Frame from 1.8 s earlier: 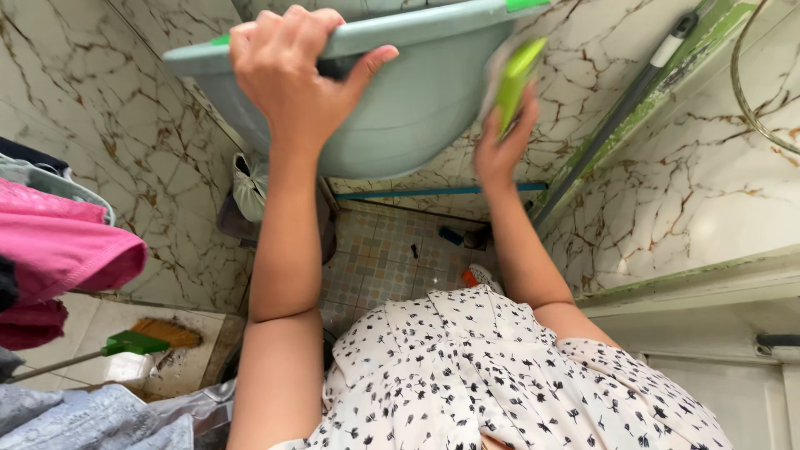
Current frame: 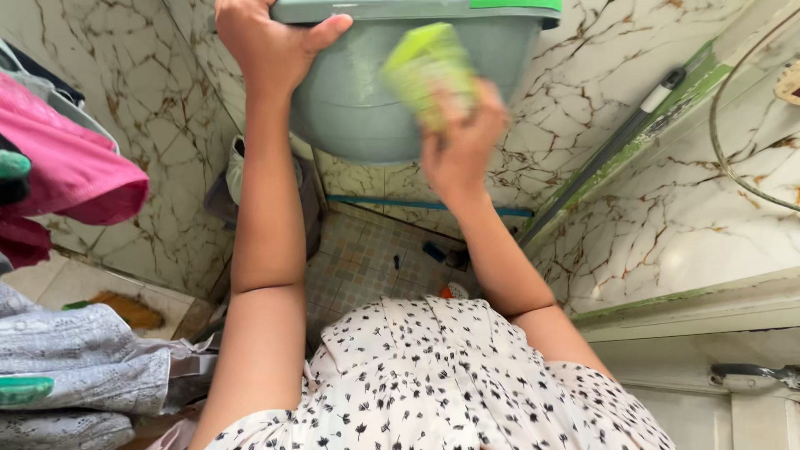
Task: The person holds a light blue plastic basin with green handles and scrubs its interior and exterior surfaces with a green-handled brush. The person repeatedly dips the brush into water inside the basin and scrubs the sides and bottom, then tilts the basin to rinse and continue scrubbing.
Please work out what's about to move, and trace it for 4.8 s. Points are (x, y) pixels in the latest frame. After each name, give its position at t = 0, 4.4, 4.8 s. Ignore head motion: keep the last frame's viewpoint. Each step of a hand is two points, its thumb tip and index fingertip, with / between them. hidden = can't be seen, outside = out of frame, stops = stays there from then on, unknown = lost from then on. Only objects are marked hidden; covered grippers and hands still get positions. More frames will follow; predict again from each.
light blue basin with green handles: (394, 69) hidden (435, 43)
lime green scrub brush: (432, 75) (505, 109) (561, 27)
right hand: (433, 121)/(443, 93) (487, 138)/(522, 109) (537, 53)/(574, 19)

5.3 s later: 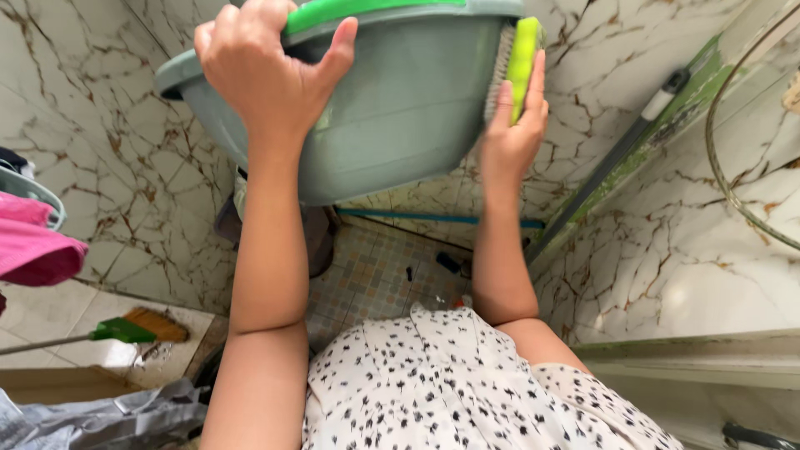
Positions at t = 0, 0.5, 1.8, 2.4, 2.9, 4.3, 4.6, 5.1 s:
light blue basin with green handles: (362, 94) (358, 108) (305, 127) (308, 118) (314, 127) (338, 111) (343, 117) (345, 122)
lime green scrub brush: (516, 70) (522, 85) (516, 76) (504, 106) (498, 124) (501, 127) (481, 130) (450, 149)
left hand: (349, 33)/(294, 32) (312, 79)/(256, 67) (282, 107)/(218, 95) (279, 100)/(226, 95) (268, 102)/(223, 103) (162, 103)/(189, 89) (169, 106)/(188, 97) (200, 122)/(210, 104)
right hand: (497, 88)/(534, 52) (506, 97)/(541, 67) (506, 87)/(541, 53) (484, 126)/(520, 102) (478, 143)/(513, 120) (467, 171)/(503, 145) (476, 153)/(473, 138) (446, 175)/(470, 128)

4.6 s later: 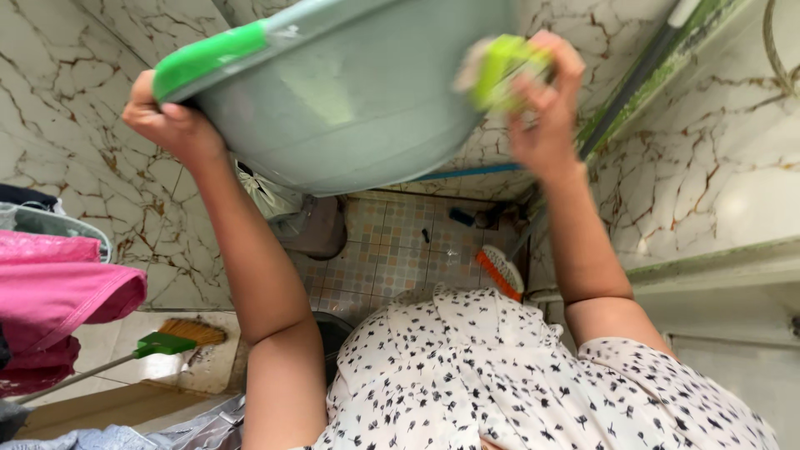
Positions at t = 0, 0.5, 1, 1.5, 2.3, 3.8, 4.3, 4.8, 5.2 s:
light blue basin with green handles: (350, 85) (356, 89) (359, 90) (368, 85) (351, 81) (345, 86) (360, 84) (350, 72) (349, 78)
lime green scrub brush: (502, 72) (482, 96) (506, 75) (477, 77) outside (475, 25) (486, 63) (500, 51) (490, 90)
left hand: (172, 102)/(183, 91) (210, 114)/(208, 94) (206, 118)/(205, 104) (206, 122)/(206, 108) (198, 102)/(172, 84) (298, 47)/(219, 28) (310, 69)/(219, 34) (227, 28)/(144, 20) unknown
right hand: (496, 99)/(500, 81) (481, 126)/(500, 70) (513, 82)/(513, 45) (499, 89)/(507, 53) outside (469, 50)/outside (471, 108)/(510, 77) (481, 77)/(513, 52) (479, 99)/(516, 75)

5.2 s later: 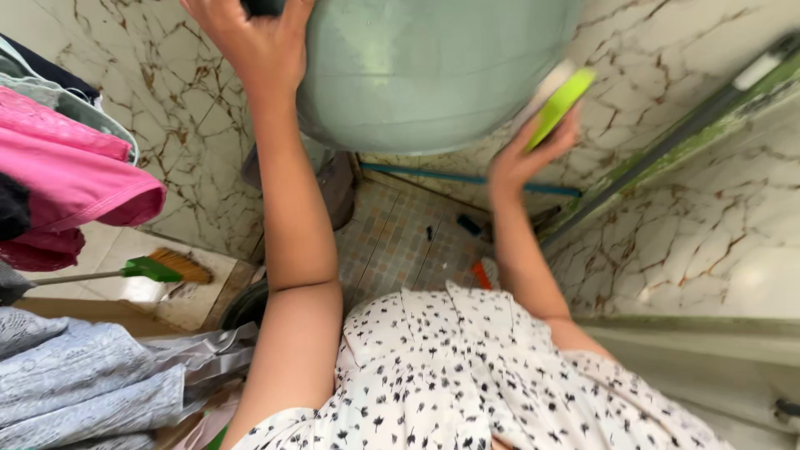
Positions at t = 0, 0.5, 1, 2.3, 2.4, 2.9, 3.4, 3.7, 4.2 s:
light blue basin with green handles: (423, 56) (418, 63) (393, 90) (425, 66) (439, 58) (427, 56) (406, 43) (404, 56) (414, 63)
lime green scrub brush: (555, 105) (543, 118) (548, 104) (562, 83) (513, 101) (491, 80) (552, 11) outside (627, 65)
right hand: (541, 110)/(585, 96) (527, 119)/(571, 108) (529, 114)/(573, 99) (535, 107)/(597, 76) (485, 137)/(530, 112) (479, 110)/(527, 80) (538, 70)/(602, 32) outside (611, 60)/(667, 32)

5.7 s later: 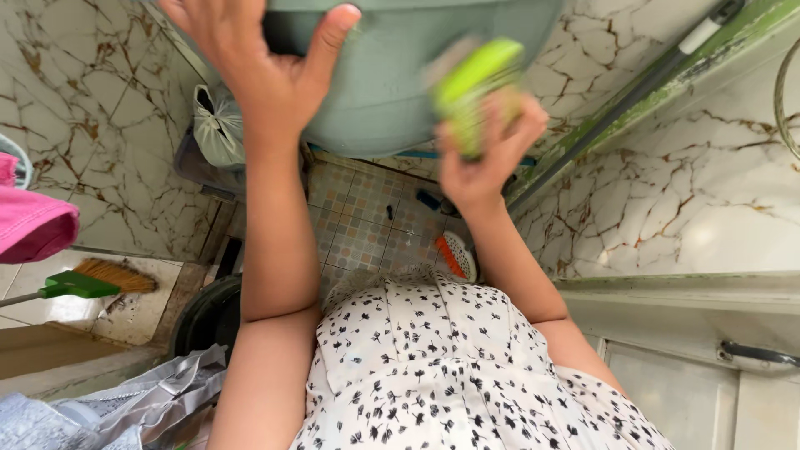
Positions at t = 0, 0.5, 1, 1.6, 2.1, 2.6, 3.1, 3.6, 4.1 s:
light blue basin with green handles: (388, 63) (392, 71) (379, 60) (362, 46) (381, 69) (387, 52) (402, 72) (388, 73) (398, 79)
lime green scrub brush: (472, 90) (544, 80) (485, 126) (412, 146) (498, 137) (487, 127) (502, 137) (556, 34) (560, 84)
left hand: (352, 19)/outside (304, 6)/outside unknown
right hand: (457, 122)/(504, 91) (502, 104)/(559, 88) (446, 140)/(490, 130) (413, 158)/(449, 140) (478, 139)/(534, 121) (481, 133)/(538, 114) (475, 145)/(527, 140) (523, 58)/(586, 21) (540, 88)/(595, 55)

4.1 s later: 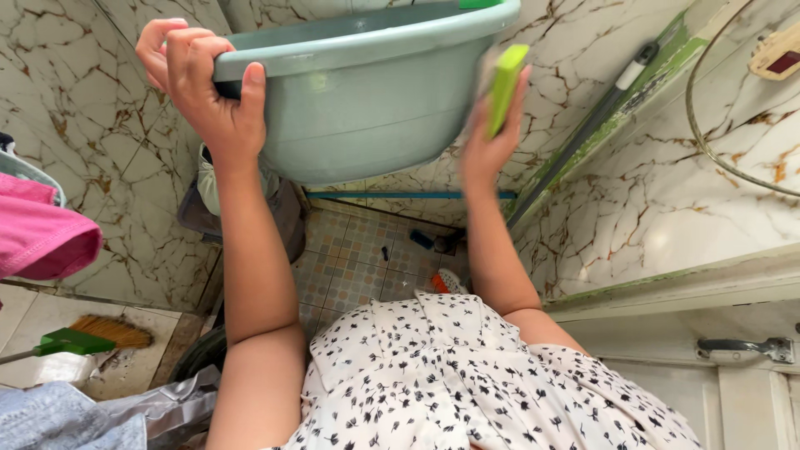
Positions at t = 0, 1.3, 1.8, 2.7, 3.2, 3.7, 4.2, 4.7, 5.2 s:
light blue basin with green handles: (362, 90) (345, 74) (346, 72) (344, 71) (339, 79) (353, 107) (334, 116) (340, 131) (356, 122)
lime green scrub brush: (502, 87) (496, 63) (517, 45) (454, 108) (440, 138) (425, 150) (544, 110) (487, 50) (352, 163)
left hand: (266, 59)/(230, 51) (317, 78)/(258, 66) (319, 81)/(252, 67) (289, 87)/(229, 74) (280, 117)/(205, 83) (303, 99)/(210, 79) (358, 229)/(295, 202) (280, 194)/(211, 180) (295, 198)/(221, 179)
right hand: (486, 92)/(528, 62) (470, 85)/(517, 54) (486, 71)/(532, 35) (441, 134)/(468, 119) (425, 154)/(459, 136) (403, 165)/(447, 155) (559, 118)/(543, 101) (486, 95)/(509, 41) (381, 164)/(343, 157)

